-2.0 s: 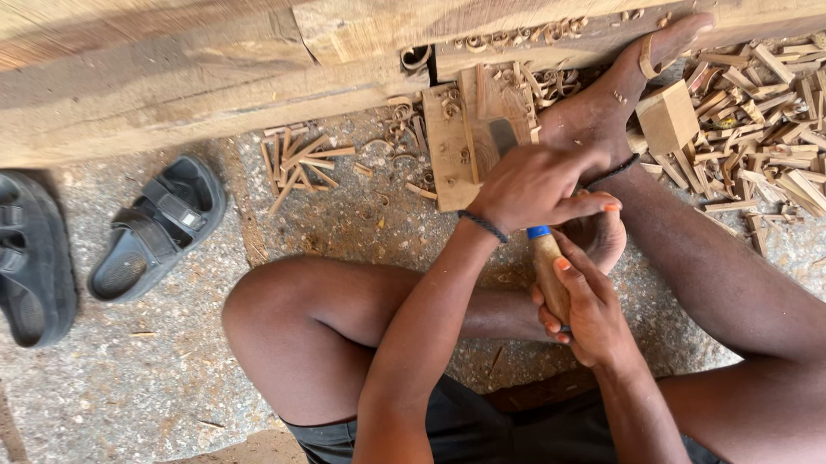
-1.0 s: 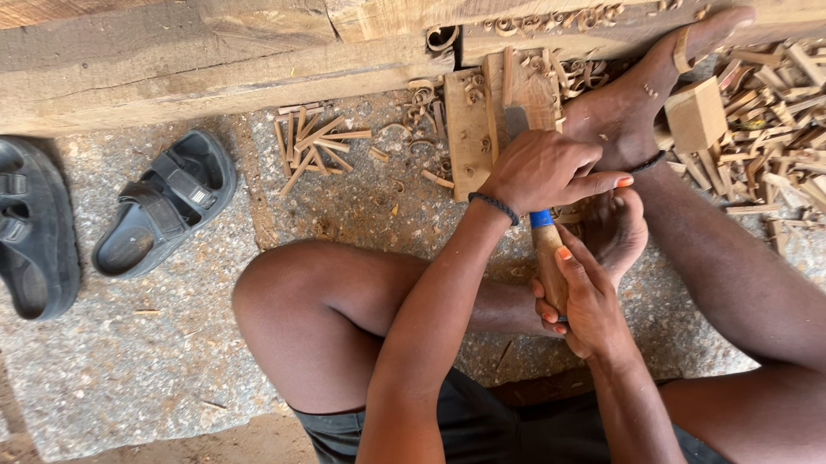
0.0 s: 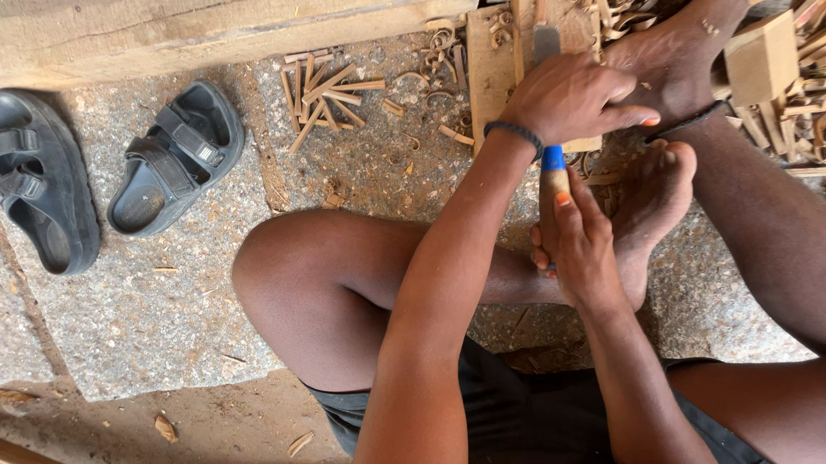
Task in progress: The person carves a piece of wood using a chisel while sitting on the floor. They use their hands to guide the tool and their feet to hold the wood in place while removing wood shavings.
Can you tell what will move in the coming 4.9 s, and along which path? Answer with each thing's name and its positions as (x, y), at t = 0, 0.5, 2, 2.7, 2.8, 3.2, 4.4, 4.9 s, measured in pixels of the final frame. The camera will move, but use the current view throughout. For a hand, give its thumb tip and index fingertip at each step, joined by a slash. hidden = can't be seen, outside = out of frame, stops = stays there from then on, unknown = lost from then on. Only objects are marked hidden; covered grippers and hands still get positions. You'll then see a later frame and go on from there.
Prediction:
chisel with blue collar and wooden handle: (552, 156) (564, 122) (687, 169) (643, 197) (629, 200) (599, 204) (586, 193) (567, 185)
thin wooden strip: (539, 10) hidden hidden (545, 26) stops
left hand: (654, 123)/(604, 108) (670, 74)/(615, 68) (570, 77)/(562, 39) (581, 60)/outside (634, 103)/(616, 8) (694, 177)/(647, 158) (677, 157)/(625, 148) (654, 133)/(612, 139)
right hand: (566, 196)/(560, 165) (574, 155)/(568, 121) (693, 211)/(684, 182) (659, 246)/(653, 212) (645, 249)/(634, 219) (624, 245)/(606, 215) (613, 231)/(594, 211) (584, 224)/(568, 204)

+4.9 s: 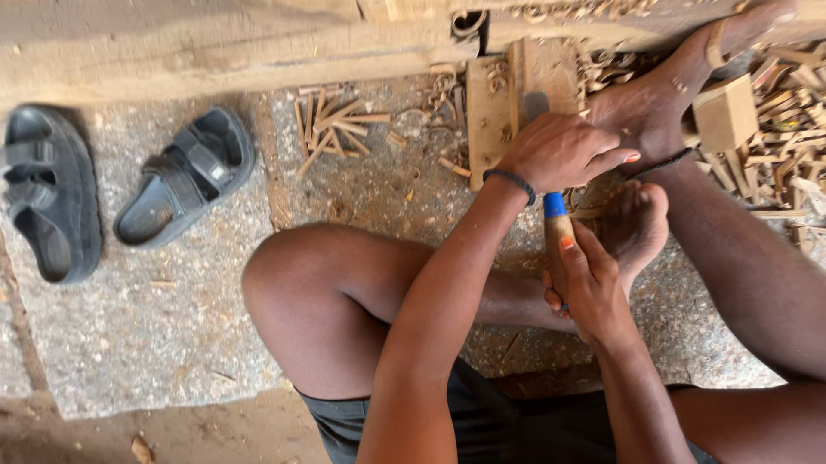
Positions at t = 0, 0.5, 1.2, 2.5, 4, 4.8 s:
chisel with blue collar and wooden handle: (554, 204) (542, 141) (587, 209) (570, 201) (544, 150) (652, 152)
left hand: (632, 158)/(594, 164) (626, 94)/(603, 86) (668, 185)/(618, 181) (651, 169)/(597, 169) (636, 117)/(593, 111) (540, 92)/(523, 69)
right hand: (570, 239)/(555, 221) (549, 162)/(532, 158) (610, 243)/(589, 225) (590, 237)/(573, 227) (554, 178)/(540, 182) (667, 188)/(635, 187)

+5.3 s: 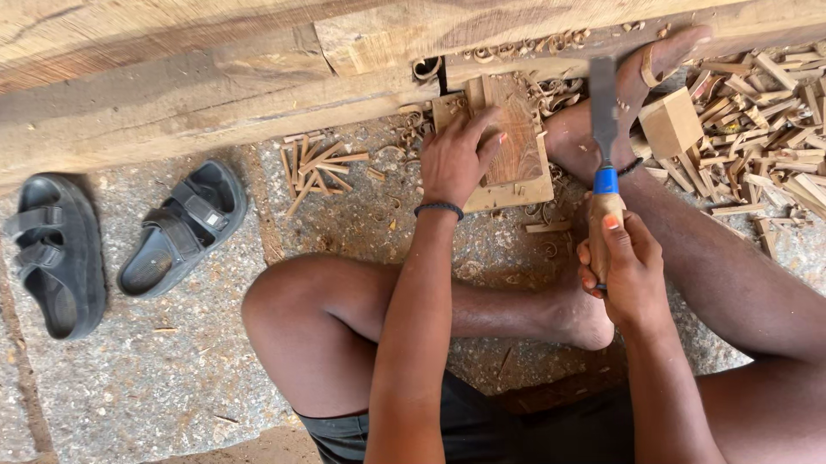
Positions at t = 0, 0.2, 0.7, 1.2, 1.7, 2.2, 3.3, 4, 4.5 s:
chisel with blue collar and wooden handle: (605, 180) (593, 201) (544, 229) (535, 222) (523, 221) (538, 216) (511, 176) (528, 175) (592, 200)
left hand: (499, 137)/(490, 107) (502, 138)/(493, 96) (588, 195)/(584, 124) (610, 195)/(607, 129) (602, 183)/(565, 176) (604, 161)/(572, 161) (592, 134)/(562, 123) (565, 143)/(555, 122) (516, 131)/(500, 96)
right hand: (614, 215)/(594, 218) (599, 230)/(585, 235) (557, 257)/(545, 261) (547, 248)/(533, 261) (529, 248)/(522, 264) (549, 239)/(540, 249) (509, 196)/(506, 213) (536, 194)/(520, 203) (586, 232)/(581, 234)

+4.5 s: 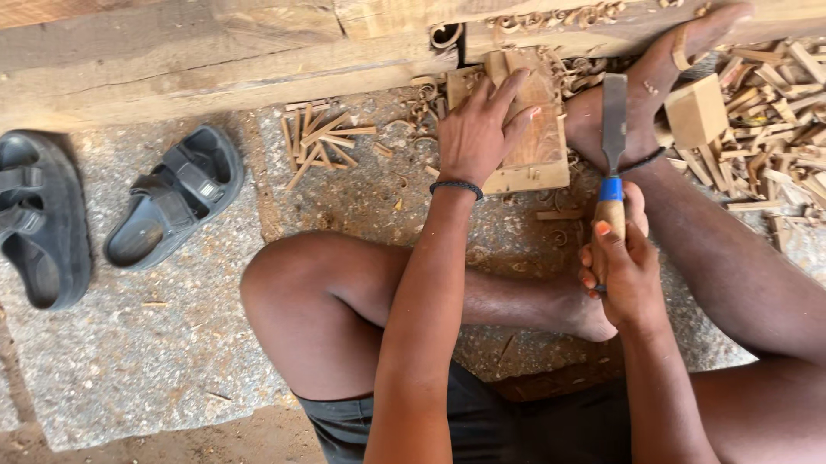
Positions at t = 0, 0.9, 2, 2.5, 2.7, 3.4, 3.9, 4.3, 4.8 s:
chisel with blue collar and wooden handle: (610, 188) (618, 206) (550, 207) (535, 198) (527, 194) (519, 149) (520, 154) (659, 163) (619, 194)
left hand: (532, 108)/(517, 68) (530, 106)/(519, 64) (630, 182)/(624, 122) (621, 157)/(576, 152) (612, 155)/(574, 145) (604, 108)/(562, 104) (582, 118)/(567, 95) (525, 100)/(506, 70) (527, 115)/(517, 88)
right hand: (602, 222)/(594, 224) (612, 241)/(606, 252) (570, 236)/(551, 249) (548, 223)/(534, 229) (539, 223)/(527, 227) (526, 172)/(516, 187) (536, 172)/(518, 183) (666, 196)/(624, 192) (629, 224)/(603, 233)

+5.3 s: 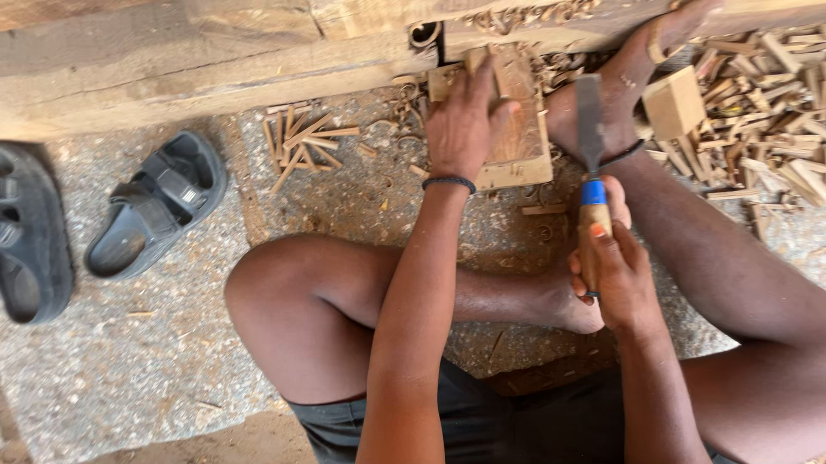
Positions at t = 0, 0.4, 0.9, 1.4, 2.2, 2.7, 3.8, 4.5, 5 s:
chisel with blue collar and wooden handle: (592, 192) (573, 197) (537, 211) (530, 203) (536, 196) (527, 183) (520, 153) (582, 188) (586, 191)
left hand: (514, 100)/(484, 54) (517, 99)/(480, 30) (614, 190)/(614, 121) (608, 167)/(571, 144) (599, 141)/(565, 146) (593, 130)/(568, 127) (559, 108)/(551, 95) (509, 110)/(498, 77) (506, 110)/(504, 75)
right hand: (598, 227)/(583, 230) (585, 229)/(567, 236) (553, 233)/(539, 253) (547, 225)/(530, 242) (556, 215)/(540, 234) (539, 204)/(526, 223) (530, 166)/(518, 191) (575, 226)/(571, 236) (574, 232)/(575, 233)

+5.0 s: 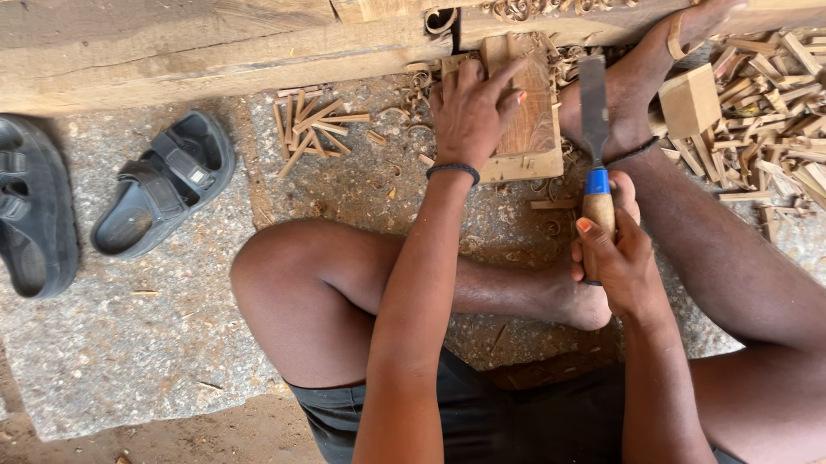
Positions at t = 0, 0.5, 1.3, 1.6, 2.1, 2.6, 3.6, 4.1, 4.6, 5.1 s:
chisel with blue collar and wooden handle: (596, 180) (594, 195) (551, 189) (547, 190) (537, 180) (528, 162) (678, 160) (668, 168) (753, 172) outside
thin wooden strip: (512, 54) (513, 61) (513, 61) (513, 61) (513, 61) (513, 61) (513, 61) (432, 71) hidden hidden
reddish-brown wooden block: (529, 97) (529, 97) (529, 97) (529, 97) (529, 97) (529, 97) (529, 97) (529, 97) (529, 97) (706, 112)
left hand: (518, 99)/(517, 64) (537, 91)/(491, 14) (624, 154)/(603, 132) (613, 138)/(588, 143) (602, 131)/(579, 137) (601, 115)/(574, 112) (532, 72)/(489, 38) (418, 93)/(405, 91) (348, 73)/(322, 61) (669, 113)/(662, 103)
right hand: (583, 221)/(584, 224) (605, 226)/(588, 232) (568, 214)/(551, 218) (561, 216)/(547, 226) (542, 210)/(538, 222) (529, 184)/(526, 199) (670, 193)/(651, 200) (655, 201)/(640, 205) (713, 201)/(710, 206) outside

